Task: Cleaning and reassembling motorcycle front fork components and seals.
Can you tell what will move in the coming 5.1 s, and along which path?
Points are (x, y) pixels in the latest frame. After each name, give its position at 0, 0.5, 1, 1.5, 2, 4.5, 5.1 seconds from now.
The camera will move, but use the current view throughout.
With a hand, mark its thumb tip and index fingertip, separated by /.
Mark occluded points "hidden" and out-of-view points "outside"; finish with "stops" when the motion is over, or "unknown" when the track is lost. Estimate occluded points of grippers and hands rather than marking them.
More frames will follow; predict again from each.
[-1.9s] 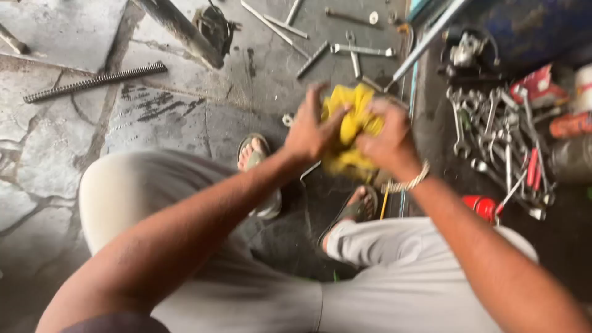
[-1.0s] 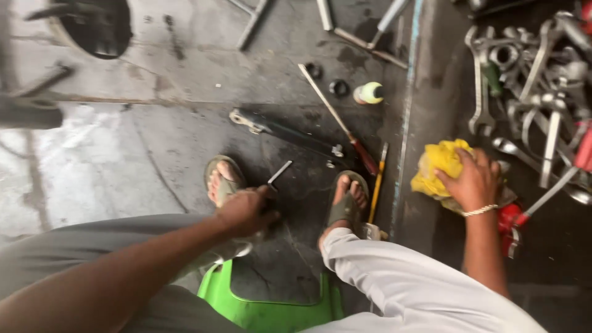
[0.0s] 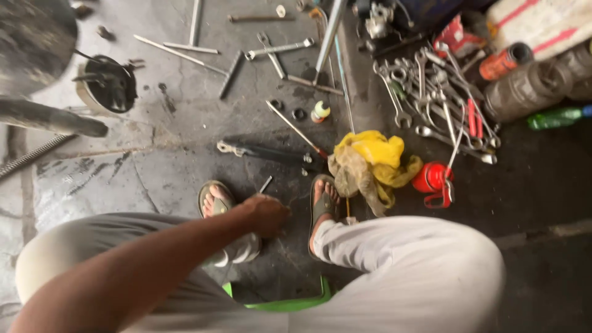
yellow and beige rag: (370, 168) (370, 168) (370, 168) (374, 191) (365, 202) hidden hidden
left hand: (282, 235)/(289, 213) (274, 247)/(276, 227) (265, 244)/(266, 222) (303, 188)/(316, 165) (306, 191)/(308, 171) (287, 166)/(285, 163) (270, 146)/(269, 145)
right hand: (308, 323)/(313, 269) outside/(276, 331) (355, 206)/(354, 203) (363, 211)/(357, 196) (383, 203)/(385, 194) unknown

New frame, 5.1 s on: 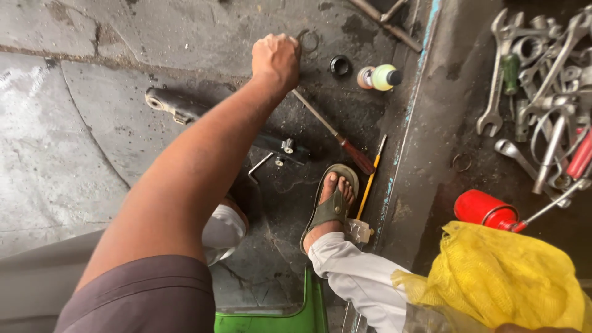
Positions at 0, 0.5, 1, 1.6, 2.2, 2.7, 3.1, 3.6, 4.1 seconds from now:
yellow and beige rag: hidden (484, 318) (361, 326) (385, 262) (406, 332) outside outside (349, 257) (255, 213)
left hand: (286, 56)/(285, 52) (338, 147)/(327, 81) outside/(393, 285) (377, 159)/(397, 106) outside/(422, 106) unknown

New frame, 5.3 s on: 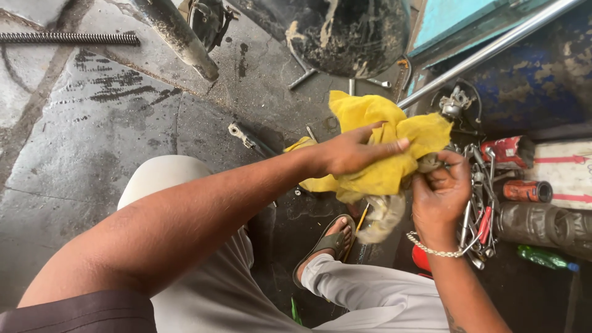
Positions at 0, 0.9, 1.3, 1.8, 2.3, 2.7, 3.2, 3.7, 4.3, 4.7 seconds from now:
yellow and beige rag: (384, 157) (383, 161) (397, 142) (373, 173) (363, 147) (361, 146) (364, 156) (370, 165) (345, 201) (370, 169)
left hand: (403, 142)/(383, 131) (404, 155)/(392, 137) (413, 155)/(417, 146) (403, 142)/(407, 139) (392, 133)/(388, 128) (388, 121)/(380, 119) (401, 152)/(378, 131) (402, 169)/(390, 155) (384, 198)/(367, 178) (393, 172)/(382, 142)
right hand: (416, 171)/(434, 155) (418, 166)/(418, 153) (416, 166)/(421, 162) (392, 171)/(401, 146) (379, 173)/(379, 164) (387, 190)/(409, 169) unknown

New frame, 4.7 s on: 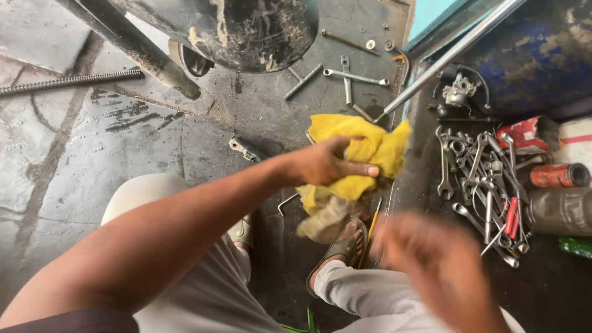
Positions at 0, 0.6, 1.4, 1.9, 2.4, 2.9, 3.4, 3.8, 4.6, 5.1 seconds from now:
yellow and beige rag: (353, 171) (349, 165) (348, 159) (350, 139) (350, 156) (354, 145) (357, 177) (354, 162) (378, 155) (352, 204)
black rubber fork seal ring: hidden hidden hidden hidden (398, 169) (412, 172) (402, 157) (399, 156) (398, 162) (398, 166)
left hand: (374, 171)/(365, 142) (364, 167)/(376, 151) (367, 141)/(370, 139) (369, 147)/(374, 137) (354, 118)/(351, 124) (340, 108)/(358, 118) (377, 158)/(382, 143) (377, 150)/(374, 147) (390, 147)/(391, 120) (384, 166)/(396, 163)
right hand: (405, 246)/(407, 231) (384, 172)/(396, 161) (371, 170)/(384, 163) (375, 162)/(383, 154) (394, 161)/(402, 149) (410, 168)/(422, 157) (403, 162)/(407, 153) (387, 169)/(390, 150) (395, 163)/(408, 139) (395, 180)/(405, 147)

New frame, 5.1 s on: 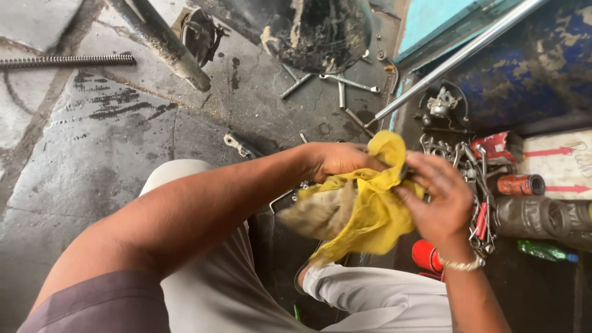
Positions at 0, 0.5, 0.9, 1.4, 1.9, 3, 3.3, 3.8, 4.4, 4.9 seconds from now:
yellow and beige rag: (359, 205) (397, 176) (383, 187) (355, 208) (391, 175) (353, 213) (360, 188) (364, 127) (368, 191) (351, 188)
black rubber fork seal ring: (407, 172) (420, 173) (431, 174) (445, 175) (439, 181) (397, 190) (401, 188) (439, 172) (438, 183) (427, 181)
left hand: (391, 171)/(400, 170) (394, 180)/(410, 160) (397, 187)/(409, 158) (393, 186)/(404, 172) (395, 165)/(405, 148) (392, 195)/(396, 180) (393, 190)/(402, 160) (372, 122)/(374, 87) (389, 158)/(400, 149) (411, 168)/(383, 168)
right hand: (402, 184)/(415, 154) (405, 190)/(414, 171) (396, 196)/(414, 176) (432, 192)/(451, 168) (435, 203)/(457, 174) (400, 202)/(394, 186) (399, 197)/(412, 179) (432, 189)/(455, 164) (428, 201)/(452, 182) (416, 193)/(445, 166)

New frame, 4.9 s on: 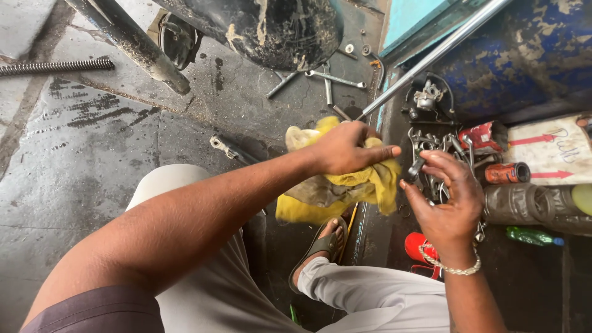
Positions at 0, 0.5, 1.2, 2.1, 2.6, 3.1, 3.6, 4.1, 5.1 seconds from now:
yellow and beige rag: (340, 181) (343, 210) (354, 193) (383, 196) (366, 206) (388, 200) (393, 182) (356, 205) (393, 204)
black rubber fork seal ring: (415, 169) (402, 167) (399, 140) (397, 157) (392, 154) (382, 139) (385, 149) (378, 167) (369, 150)
left hand: (399, 157)/(372, 159) (397, 178)/(407, 165) (399, 157)/(404, 134) (395, 169)/(384, 175) (389, 165)/(387, 147) (373, 154)/(396, 122) (381, 168)/(394, 130) (375, 184)/(381, 175) (360, 170)/(386, 136)
right hand: (406, 182)/(432, 154) (406, 179)/(413, 155) (393, 180)/(391, 183) (400, 184)/(399, 166) (394, 173)/(389, 160) (443, 173)/(443, 157) (430, 174)/(432, 158) (381, 195)/(378, 174) (415, 180)/(426, 162)

